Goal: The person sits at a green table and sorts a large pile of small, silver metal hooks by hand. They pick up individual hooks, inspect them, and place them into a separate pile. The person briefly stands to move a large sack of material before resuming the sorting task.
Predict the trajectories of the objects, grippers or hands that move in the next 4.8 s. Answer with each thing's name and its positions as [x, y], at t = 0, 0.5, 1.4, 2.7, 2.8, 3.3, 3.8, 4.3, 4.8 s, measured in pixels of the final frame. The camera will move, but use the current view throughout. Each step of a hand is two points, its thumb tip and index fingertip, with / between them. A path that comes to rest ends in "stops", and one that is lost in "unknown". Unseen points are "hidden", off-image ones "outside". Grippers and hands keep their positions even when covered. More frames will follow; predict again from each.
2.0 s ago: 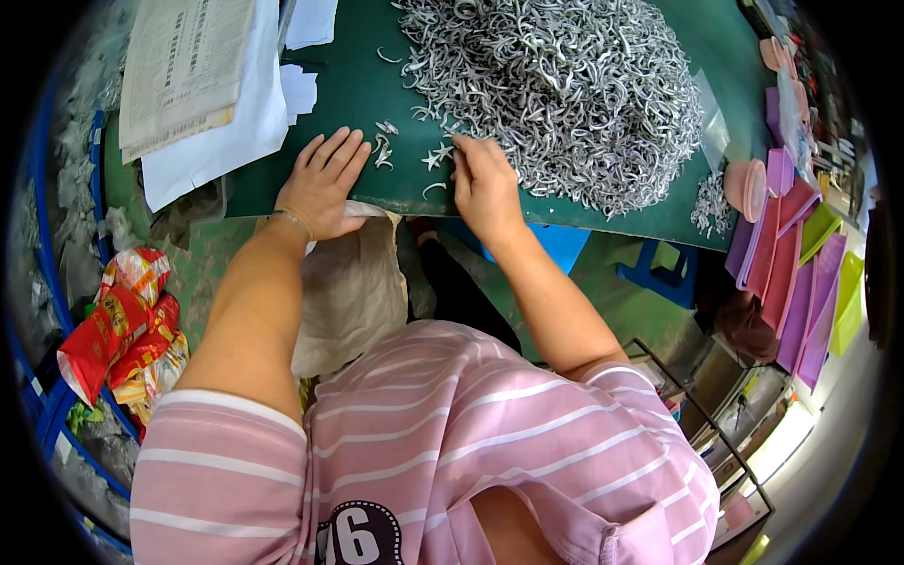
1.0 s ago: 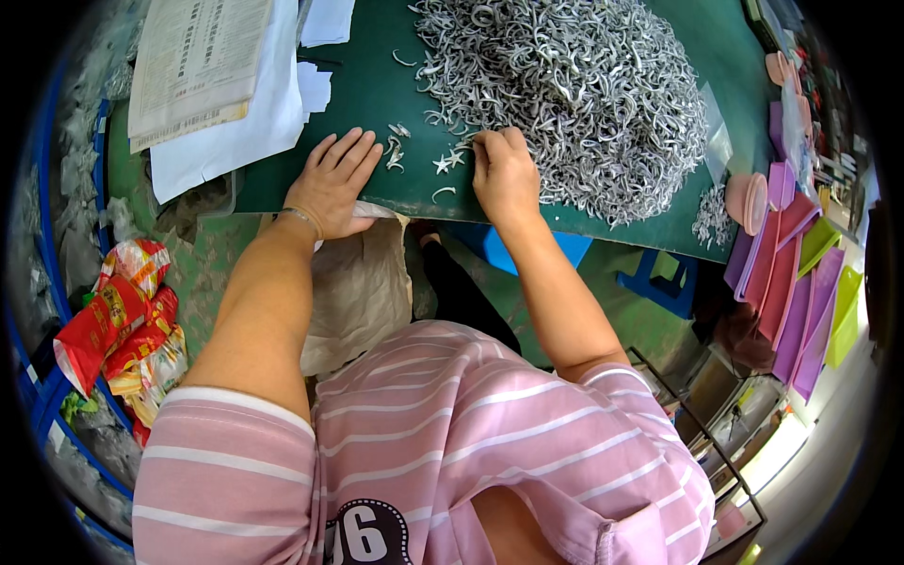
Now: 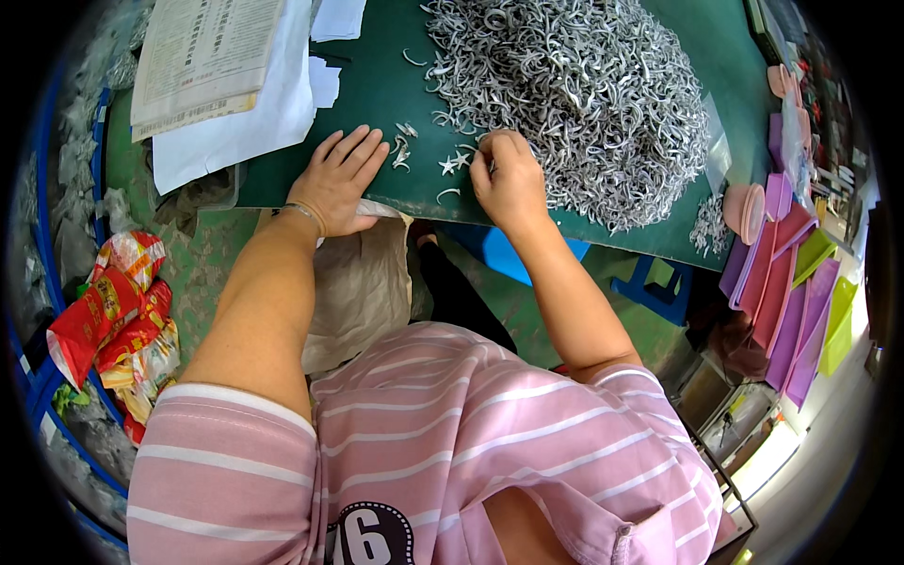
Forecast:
right hand: [481, 152]/[486, 147] [463, 137]/[467, 131] [464, 136]/[469, 136] [452, 151]/[446, 118] [450, 165]/[441, 134] [471, 162]/[473, 122] [534, 141]/[564, 127] [515, 156]/[534, 139] [500, 158]/[506, 148]

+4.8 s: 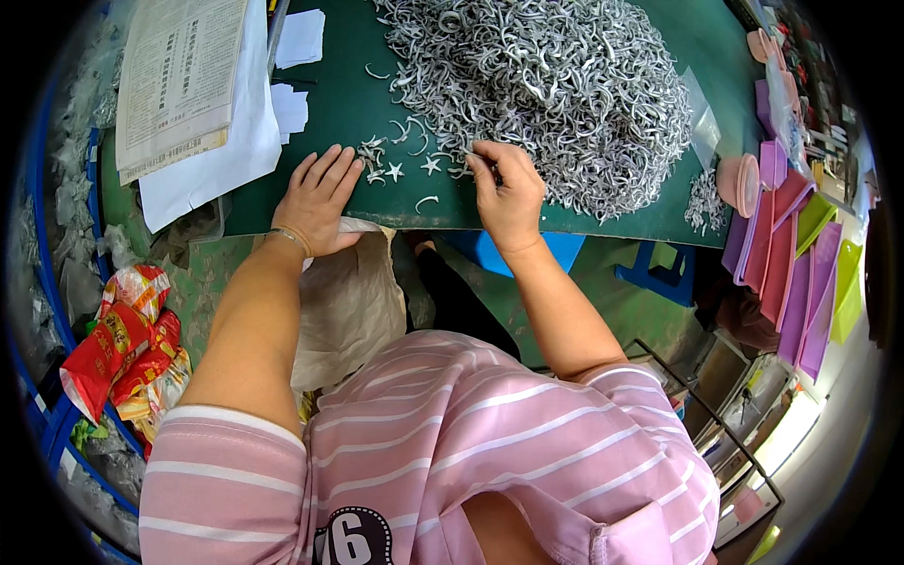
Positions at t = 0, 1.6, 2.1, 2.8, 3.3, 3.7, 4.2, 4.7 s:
curved silver metal hook: [469, 155] [456, 196] [454, 206] [452, 192] stops
curved silver metal piece: hidden hidden hidden hidden [497, 146] [481, 168] [465, 191] [469, 182]
right hand: [473, 160]/[477, 150] [462, 194]/[453, 186] [459, 200]/[450, 199] [456, 204]/[459, 195] [504, 154]/[499, 144] [487, 168]/[484, 154] [475, 186]/[466, 175] [465, 190]/[469, 172]

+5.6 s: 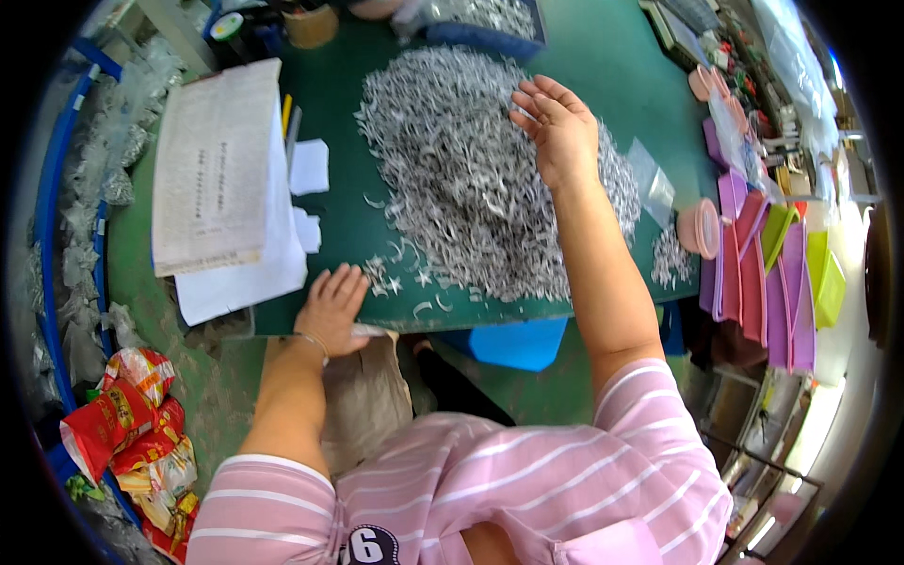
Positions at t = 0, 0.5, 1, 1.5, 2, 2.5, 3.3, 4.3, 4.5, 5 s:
looped silver metal hook: hidden [560, 225] [554, 229] [536, 233] [511, 234] [488, 245] [461, 292] hidden hidden hidden
right hand: [545, 94]/[540, 82] [559, 228]/[568, 217] [554, 214]/[552, 215] [536, 228]/[533, 217] [512, 237]/[509, 221] [496, 247]/[491, 236] [468, 293]/[469, 290] [468, 292]/[460, 276] [468, 298]/[461, 285] [434, 291]/[427, 278]

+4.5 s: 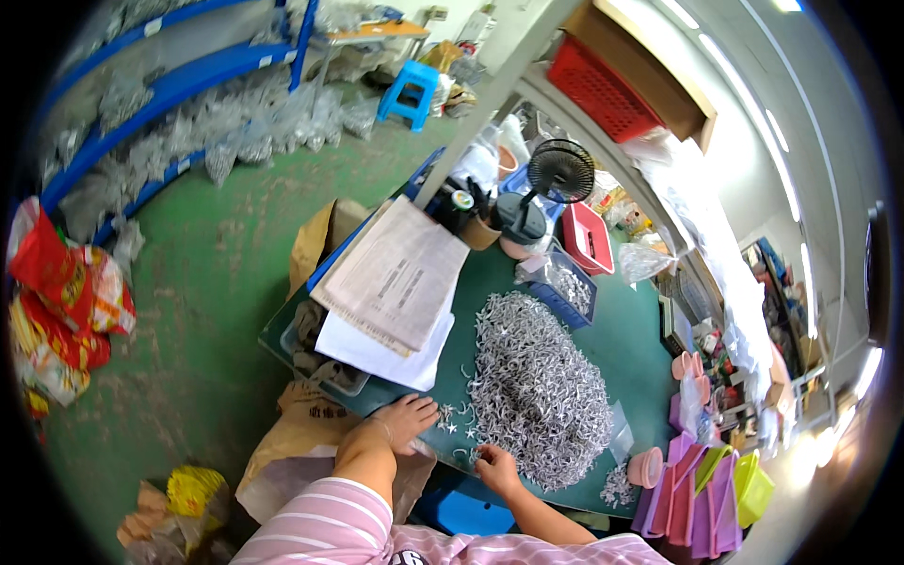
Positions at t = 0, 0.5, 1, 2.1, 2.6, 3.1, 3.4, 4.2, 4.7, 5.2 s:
looped silver metal hook: hidden hidden [475, 446] [452, 440] stops
curved silver metal hook: hidden hidden hidden hidden [507, 431] [499, 436] [484, 441] [486, 443] [486, 446] [495, 448]
left hand: [413, 451]/[437, 415] [421, 449]/[444, 416] [409, 448]/[435, 415] [396, 445]/[425, 412] stops
right hand: [478, 463]/[474, 454] [468, 445]/[466, 435] [479, 446]/[478, 442] [508, 426]/[514, 421] [509, 432]/[510, 428] [505, 440]/[509, 437] [487, 446]/[492, 442] [486, 451]/[501, 440] [489, 452]/[500, 446] [501, 453]/[510, 449]

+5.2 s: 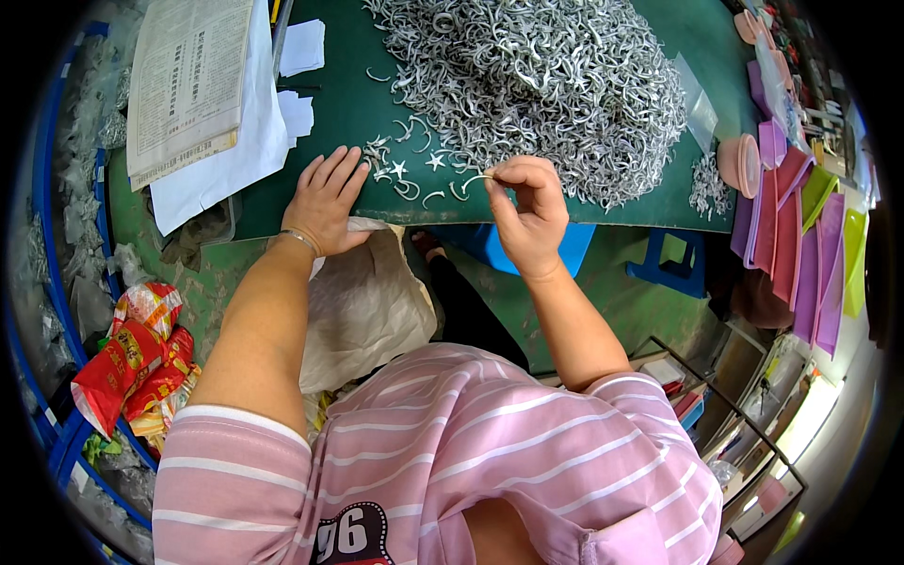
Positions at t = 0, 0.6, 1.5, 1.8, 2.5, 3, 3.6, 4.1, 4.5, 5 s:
curved silver metal hook: hidden hidden [529, 92] [499, 129] [486, 149] [482, 159] [473, 172] hidden hidden hidden
right hand: [490, 183]/[498, 173] [491, 167]/[492, 158] [533, 98]/[543, 92] [496, 136]/[505, 123] [492, 155]/[490, 147] [495, 165]/[495, 153] [484, 177]/[481, 172] [519, 143]/[527, 136] [516, 142]/[523, 138] [496, 144]/[500, 135]

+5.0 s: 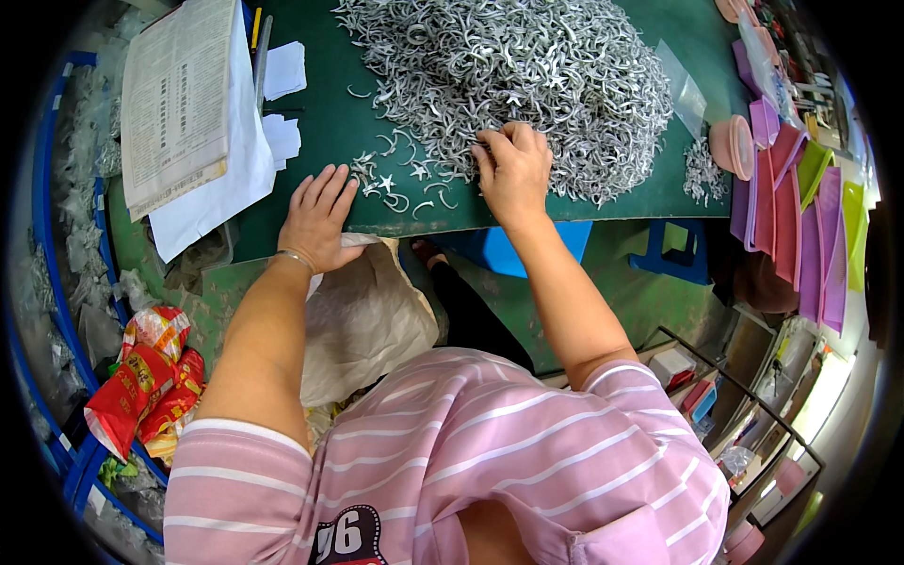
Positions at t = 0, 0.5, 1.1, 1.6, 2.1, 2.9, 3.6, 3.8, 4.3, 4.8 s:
curved silver metal hook: hidden [453, 174] [451, 202] [445, 199] [425, 214] [437, 234] [430, 206] hidden hidden hidden
curved silver metal hook: hidden hidden hidden hidden hidden hidden hidden hidden [456, 133] [437, 207]
right hand: [481, 150]/[485, 141] [466, 179]/[469, 171] [451, 209]/[450, 197] [454, 211]/[452, 202] [434, 214]/[435, 209] [438, 237]/[455, 220] [436, 216]/[436, 208] [445, 183]/[444, 175] [457, 139]/[462, 132] [443, 214]/[458, 189]

